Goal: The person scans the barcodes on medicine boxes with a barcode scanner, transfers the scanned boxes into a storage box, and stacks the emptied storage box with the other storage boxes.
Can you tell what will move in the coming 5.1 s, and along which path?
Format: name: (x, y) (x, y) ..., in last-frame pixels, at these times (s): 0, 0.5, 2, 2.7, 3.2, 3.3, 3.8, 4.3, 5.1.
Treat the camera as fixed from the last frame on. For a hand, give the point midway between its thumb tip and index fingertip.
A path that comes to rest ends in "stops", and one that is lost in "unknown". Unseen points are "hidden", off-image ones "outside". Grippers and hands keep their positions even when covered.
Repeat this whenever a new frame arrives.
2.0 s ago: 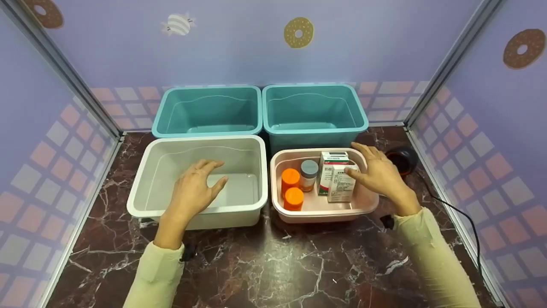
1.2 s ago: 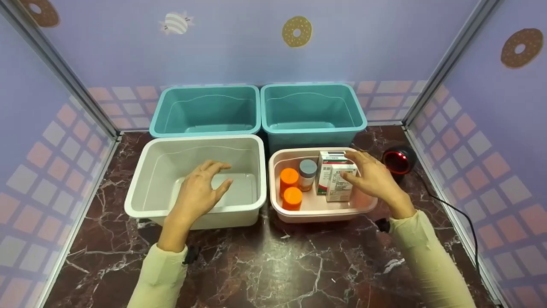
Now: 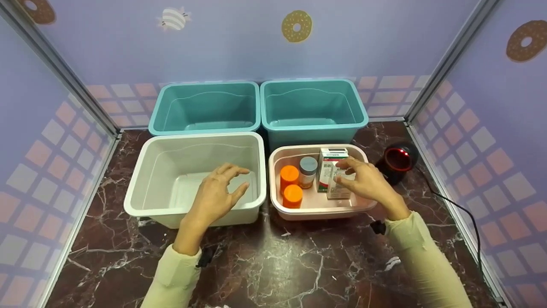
left hand: (247, 175) (254, 177) (277, 186) (286, 192) (293, 197) (294, 198) (297, 202) (300, 209) (298, 210)
right hand: (333, 169) (332, 171) (328, 174) (326, 176) (324, 177) (324, 177) (320, 180) (315, 183) (309, 186)

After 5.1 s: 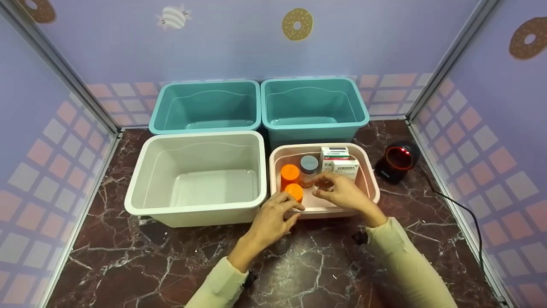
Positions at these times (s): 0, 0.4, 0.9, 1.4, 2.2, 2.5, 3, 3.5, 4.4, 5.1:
orange medicine bottle: (294, 195) (294, 195) (294, 195) (294, 195) (294, 195) (293, 195) (294, 195) (296, 193) (307, 190) (310, 189)
right hand: (309, 185) (307, 187) (303, 187) (300, 189) (295, 192) (293, 192) (292, 193) (294, 191) (305, 183) (309, 180)

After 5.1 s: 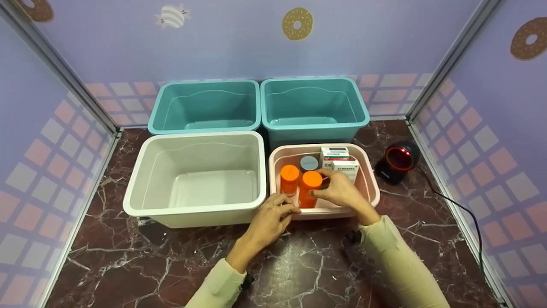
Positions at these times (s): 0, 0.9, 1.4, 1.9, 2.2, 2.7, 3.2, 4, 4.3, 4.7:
orange medicine bottle: (309, 190) (310, 189) (312, 188) (314, 187) (315, 187) (315, 187) (317, 186) (320, 185) (325, 183) (332, 179)
right hand: (308, 180) (309, 180) (311, 179) (313, 178) (313, 177) (314, 177) (316, 177) (319, 176) (324, 174) (331, 170)

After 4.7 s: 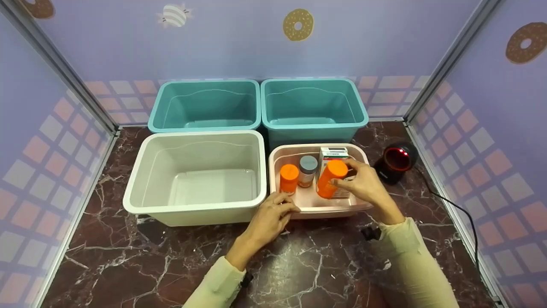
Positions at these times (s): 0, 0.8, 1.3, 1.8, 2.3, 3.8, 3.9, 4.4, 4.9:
orange medicine bottle: (332, 179) (343, 174) (351, 170) (360, 166) (366, 164) (382, 162) (383, 162) (390, 164) (394, 166)
right hand: (331, 170) (344, 164) (352, 161) (361, 156) (367, 155) (384, 152) (386, 152) (393, 154) (398, 156)

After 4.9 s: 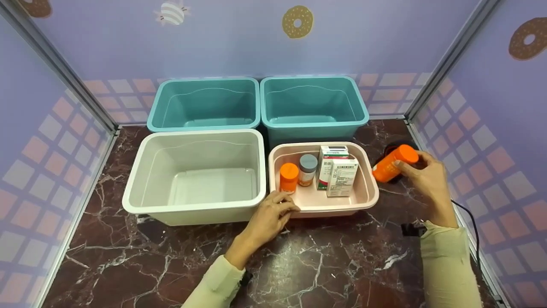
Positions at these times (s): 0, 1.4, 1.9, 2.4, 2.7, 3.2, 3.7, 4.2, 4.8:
right hand: (399, 154) (406, 155) (407, 157) (408, 156) (408, 156) (407, 156) (406, 156) (407, 156) (411, 157)

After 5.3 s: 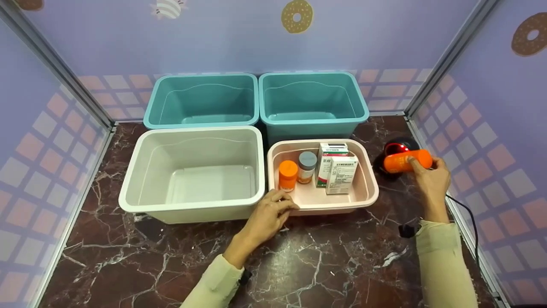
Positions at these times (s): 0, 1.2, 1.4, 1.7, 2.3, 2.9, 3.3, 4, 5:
orange medicine bottle: (408, 162) (398, 164) (398, 163) (396, 161) (396, 161) (397, 166) (400, 167) (400, 169) (397, 154)
right hand: (415, 154) (402, 154) (401, 153) (399, 152) (399, 152) (403, 155) (407, 157) (408, 159) (405, 145)

